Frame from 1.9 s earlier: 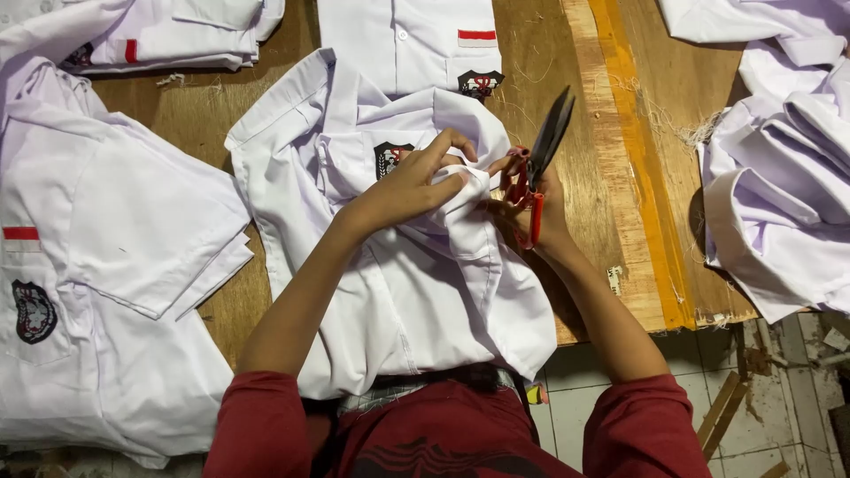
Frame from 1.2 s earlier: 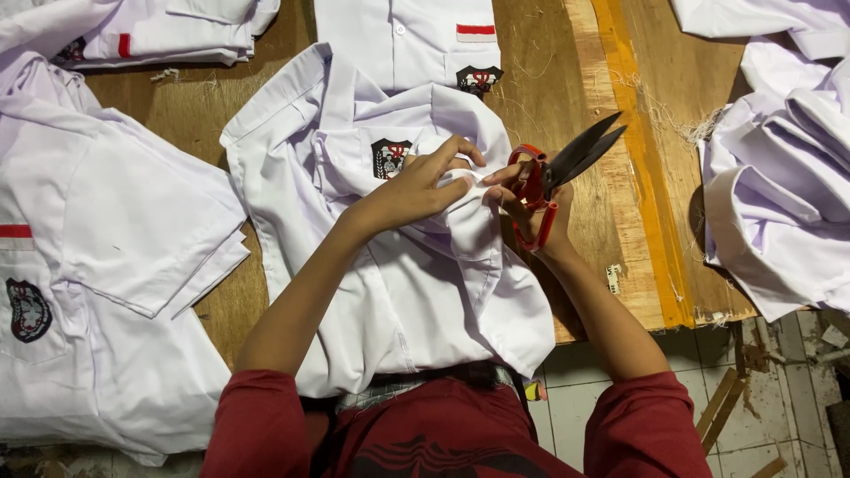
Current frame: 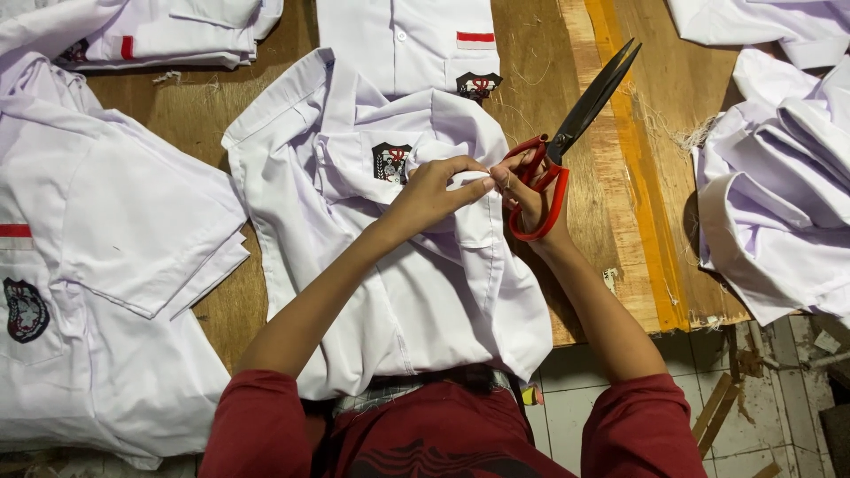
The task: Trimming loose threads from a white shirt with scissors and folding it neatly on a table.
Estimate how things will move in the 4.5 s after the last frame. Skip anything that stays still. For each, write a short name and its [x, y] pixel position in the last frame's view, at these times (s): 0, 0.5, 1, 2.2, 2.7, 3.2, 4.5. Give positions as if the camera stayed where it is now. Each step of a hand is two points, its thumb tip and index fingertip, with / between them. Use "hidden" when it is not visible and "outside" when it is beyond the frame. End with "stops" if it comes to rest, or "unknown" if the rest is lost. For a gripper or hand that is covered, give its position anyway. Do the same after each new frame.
red-handled scissors: [555, 147] [540, 147] [515, 165] [501, 179] [501, 177] [508, 171] [553, 195]
white shirt with badge: [394, 236] [394, 235] [388, 231] [384, 227] [383, 226] [383, 228] [368, 240]
left hand: [492, 182]/[492, 174] [471, 185]/[476, 182] [435, 143]/[439, 139] [445, 155]/[447, 148] [447, 152]/[449, 148] [448, 148]/[451, 146] [434, 149]/[436, 146]
right hand: [496, 170]/[522, 164] [486, 177]/[507, 169] [503, 211]/[506, 163] [491, 203]/[508, 177] [488, 207]/[508, 179] [495, 193]/[513, 174] [456, 251]/[456, 245]

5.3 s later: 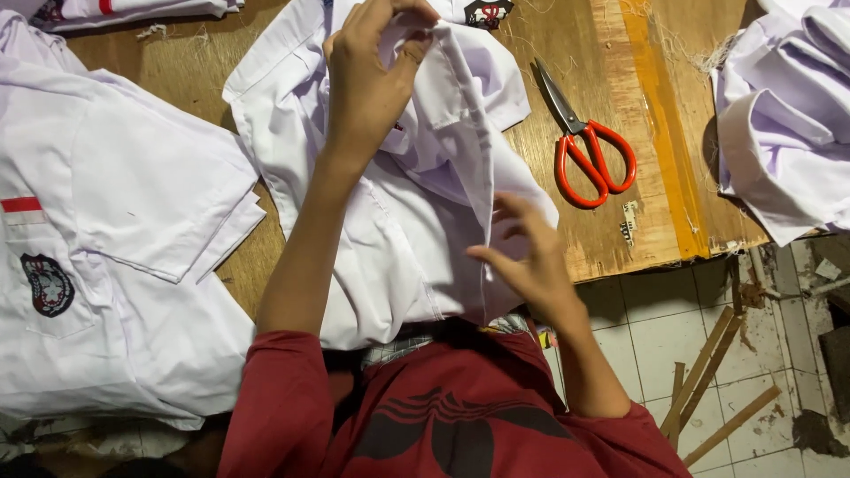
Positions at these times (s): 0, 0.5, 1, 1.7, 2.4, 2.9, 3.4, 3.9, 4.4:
left hand: [428, 36]/[430, 18] [413, 36]/[415, 16] [433, 40]/[433, 23] [518, 191]/[514, 181] [509, 150]/[500, 163] [538, 184]/[525, 190] [536, 182]/[521, 190] [539, 236]/[551, 176] [540, 209]/[540, 198]
right hand: [470, 255]/[494, 195] [505, 239]/[500, 206] [588, 205]/[592, 194] [514, 216]/[512, 189] [526, 241]/[521, 222] [505, 224]/[536, 199] [539, 197]/[543, 201] [561, 195]/[556, 198] [567, 193]/[561, 198]

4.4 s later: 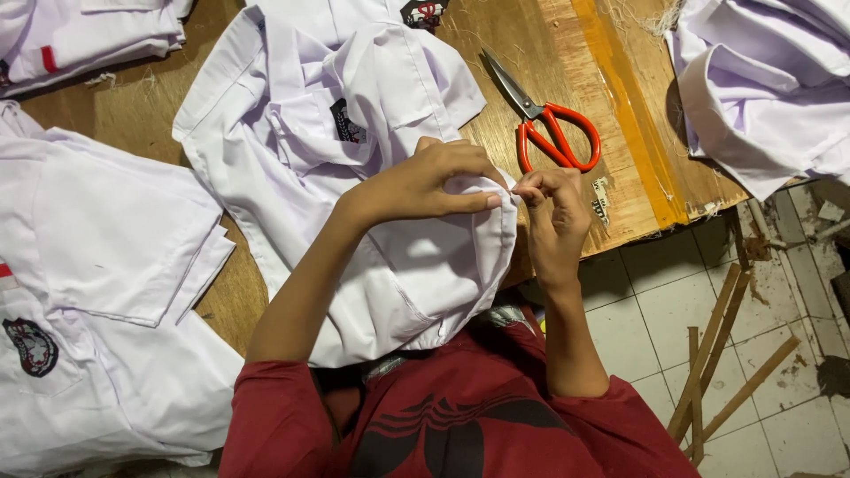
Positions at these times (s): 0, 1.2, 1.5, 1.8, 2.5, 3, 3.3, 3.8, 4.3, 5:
red-handled scissors: [533, 112] [533, 112] [533, 112] [531, 113] [549, 178] [557, 229] stops
left hand: [498, 204]/[498, 192] [491, 209]/[489, 202] [488, 203]/[486, 196] [483, 198]/[481, 191] [478, 200]/[480, 193] [472, 201]/[475, 194] [476, 205]/[477, 201] [477, 206]/[482, 200] [477, 210]/[481, 205] [476, 214]/[483, 209]
right hand: [523, 184]/[520, 189] [498, 207]/[498, 200] [554, 155]/[567, 137] [529, 152]/[561, 126] [527, 246]/[550, 178] [547, 285]/[565, 218] [557, 266]/[583, 218] [554, 262]/[582, 221] [569, 256]/[582, 217] [568, 251]/[588, 212]

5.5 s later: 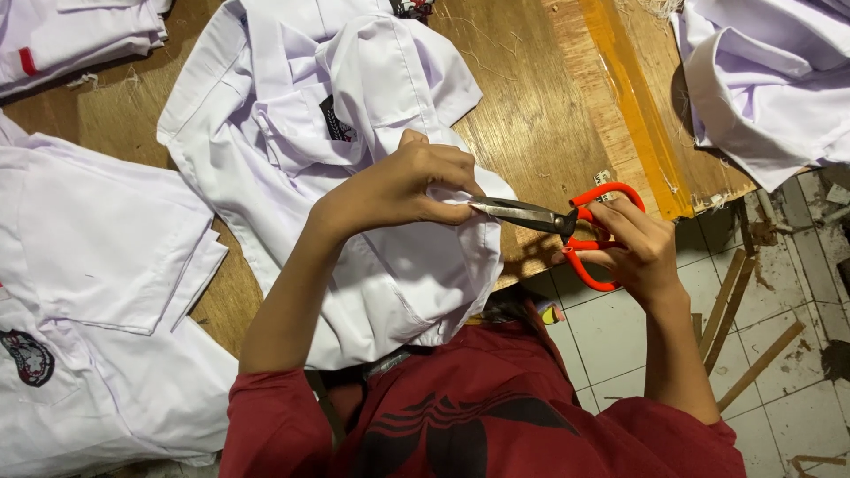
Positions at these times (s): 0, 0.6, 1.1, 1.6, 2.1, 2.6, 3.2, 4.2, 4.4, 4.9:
red-handled scissors: [562, 223] [585, 188] [540, 110] stops
white shirt with badge: [343, 179] [346, 181] [338, 184] [339, 184] [339, 184] [336, 205] [381, 200] [366, 179] [361, 180] [339, 174]
left hand: [475, 215]/[480, 210] [478, 211]/[480, 202] [465, 177]/[459, 163] [437, 153]/[417, 155] [395, 139]/[387, 157] [429, 172]/[471, 173] [353, 245]/[362, 204] [405, 306]/[398, 285] [383, 312]/[379, 283] [328, 268]/[339, 263]
right hand: [571, 245]/[588, 208] [566, 209]/[588, 181] [539, 146]/[564, 124] [458, 256]/[458, 222] [501, 221]/[499, 214] [492, 223]/[532, 184] [595, 173]/[598, 147] [466, 293]/[469, 287] [451, 237]/[452, 235] [408, 184]/[413, 183]

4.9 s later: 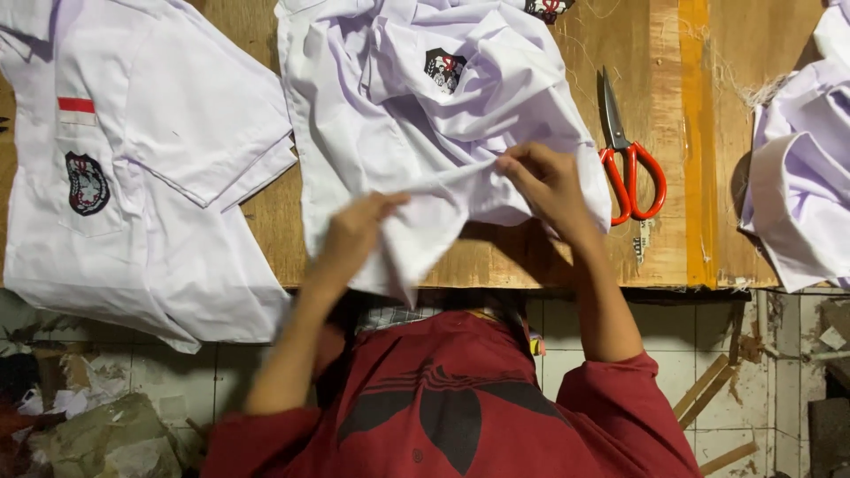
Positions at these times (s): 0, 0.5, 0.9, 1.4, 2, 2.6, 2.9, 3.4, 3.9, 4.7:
red-handled scissors: [619, 142] [619, 142] [619, 142] [619, 142] [619, 142] [619, 142] [619, 142] [619, 142] [619, 144] [519, 219]
white shirt with badge: [436, 127] [436, 106] [434, 100] [432, 102] [432, 99] [433, 97] [434, 95] [434, 97] [435, 95] [431, 101]
left hand: [393, 207]/[402, 207] [385, 143]/[408, 140] [437, 175]/[441, 166] [430, 184]/[439, 169] [435, 187]/[438, 169] [446, 184]/[438, 179] [448, 179]/[443, 171] [464, 160]/[461, 159] [442, 212]/[444, 168] [439, 187]/[430, 180]
right hand: [490, 160]/[494, 161] [514, 180]/[508, 154] [450, 193]/[450, 179] [440, 196]/[442, 191] [477, 175]/[471, 184] [459, 182]/[462, 184] [511, 180]/[514, 173] [571, 207]/[566, 201] [600, 177]/[632, 172] [525, 248]/[546, 216]

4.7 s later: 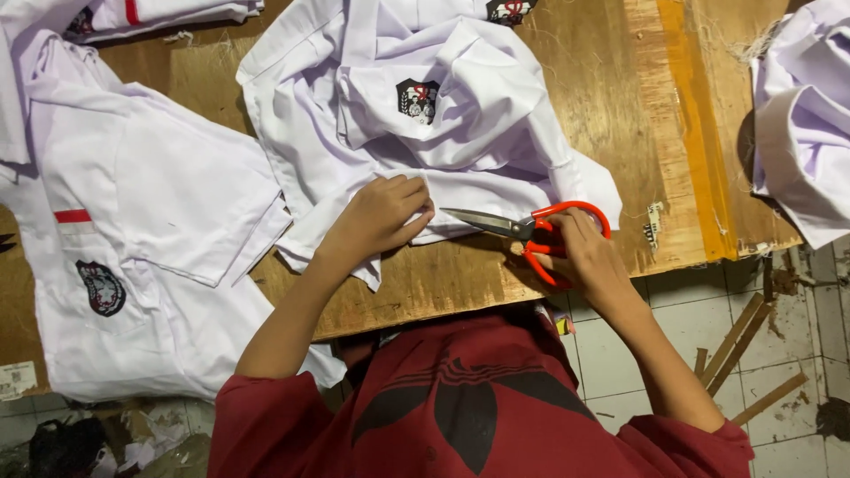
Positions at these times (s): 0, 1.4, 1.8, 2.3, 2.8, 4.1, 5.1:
red-handled scissors: [521, 230] [514, 253] [497, 253] [495, 246] [530, 232] [534, 239] [524, 254]
left hand: [434, 216]/[424, 209] [434, 211]/[427, 206] [432, 209]/[427, 201] [431, 208]/[425, 200] [427, 224]/[422, 222] [443, 234]/[433, 230] [441, 223]/[431, 216]
right hand: [533, 256]/[548, 221] [523, 285]/[540, 254] [504, 284]/[520, 254] [498, 276]/[513, 248] [533, 261]/[549, 234] [547, 269]/[556, 238] [544, 286]/[552, 250]

